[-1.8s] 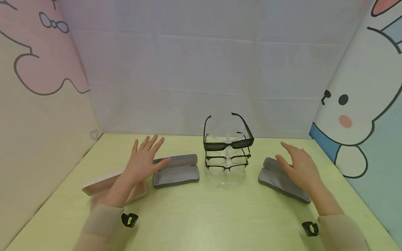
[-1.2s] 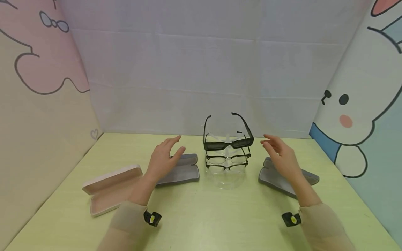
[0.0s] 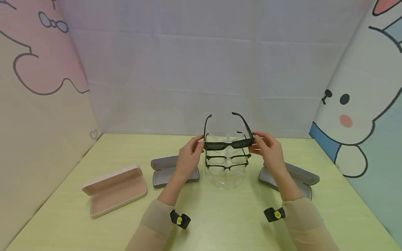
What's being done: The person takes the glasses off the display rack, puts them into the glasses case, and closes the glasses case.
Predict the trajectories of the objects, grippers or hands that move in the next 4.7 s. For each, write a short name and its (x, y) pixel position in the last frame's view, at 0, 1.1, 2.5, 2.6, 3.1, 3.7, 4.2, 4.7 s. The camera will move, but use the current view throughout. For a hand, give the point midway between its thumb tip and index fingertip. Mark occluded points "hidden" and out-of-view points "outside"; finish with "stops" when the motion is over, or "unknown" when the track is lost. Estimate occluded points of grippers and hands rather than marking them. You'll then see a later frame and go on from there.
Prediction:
black sunglasses: (229, 144) (223, 151) (221, 158) (220, 159) (221, 161) stops
left hand: (203, 139) (194, 141) (193, 145) (193, 145) (193, 146) (193, 147) (193, 147) (194, 151)
right hand: (253, 135) (249, 143) (245, 153) (244, 153) (243, 156) stops

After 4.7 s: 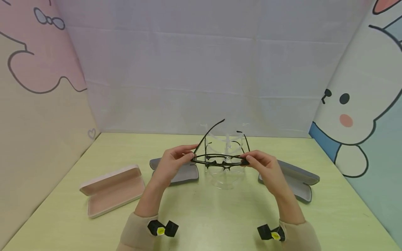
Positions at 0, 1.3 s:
left hand: (194, 150) (199, 165)

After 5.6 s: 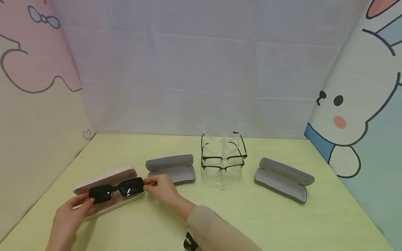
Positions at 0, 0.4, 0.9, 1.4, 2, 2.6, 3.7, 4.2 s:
left hand: (89, 195) (85, 197) (85, 199) (86, 199) (86, 198) (80, 181) (86, 188) (86, 194)
right hand: (142, 185) (136, 186) (135, 185) (136, 184) (137, 183) (132, 168) (129, 174) (130, 179)

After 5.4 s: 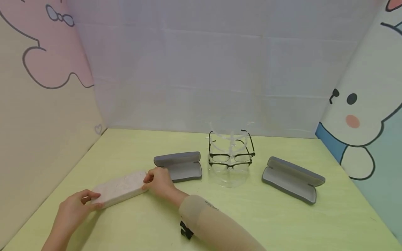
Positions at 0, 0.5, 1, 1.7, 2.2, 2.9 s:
left hand: (101, 200) (99, 193) (111, 186) (141, 176) (164, 170) (191, 162)
right hand: (142, 186) (144, 183) (149, 181) (164, 181) (179, 183) (207, 172)

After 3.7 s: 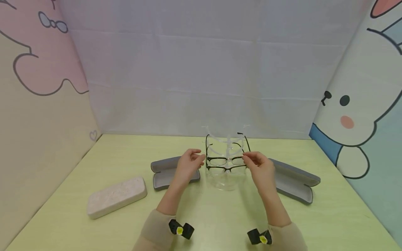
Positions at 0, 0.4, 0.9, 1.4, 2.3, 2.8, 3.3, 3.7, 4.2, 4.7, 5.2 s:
left hand: (203, 153) (205, 152) (205, 151) (206, 151) (204, 150) (202, 150) (199, 151) (196, 151) (197, 148) stops
right hand: (243, 155) (252, 151) (251, 153) (252, 152) (253, 151) (255, 151) (257, 152) (260, 153) (258, 148) (256, 148) (252, 148)

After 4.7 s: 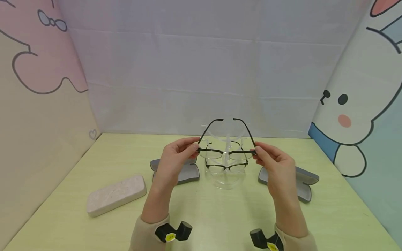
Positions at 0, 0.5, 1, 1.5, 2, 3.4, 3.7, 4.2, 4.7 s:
black half-rim eyeglasses: (227, 153) (225, 152) (226, 153) (224, 152) (224, 152) (223, 152) (218, 155) (196, 163) (179, 168)
left hand: (197, 143) (197, 142) (197, 143) (196, 143) (197, 144) (200, 149) (195, 151) (174, 159) (157, 165)
right hand: (255, 145) (251, 145) (251, 146) (248, 147) (247, 146) (246, 147) (240, 149) (217, 160) (200, 164)

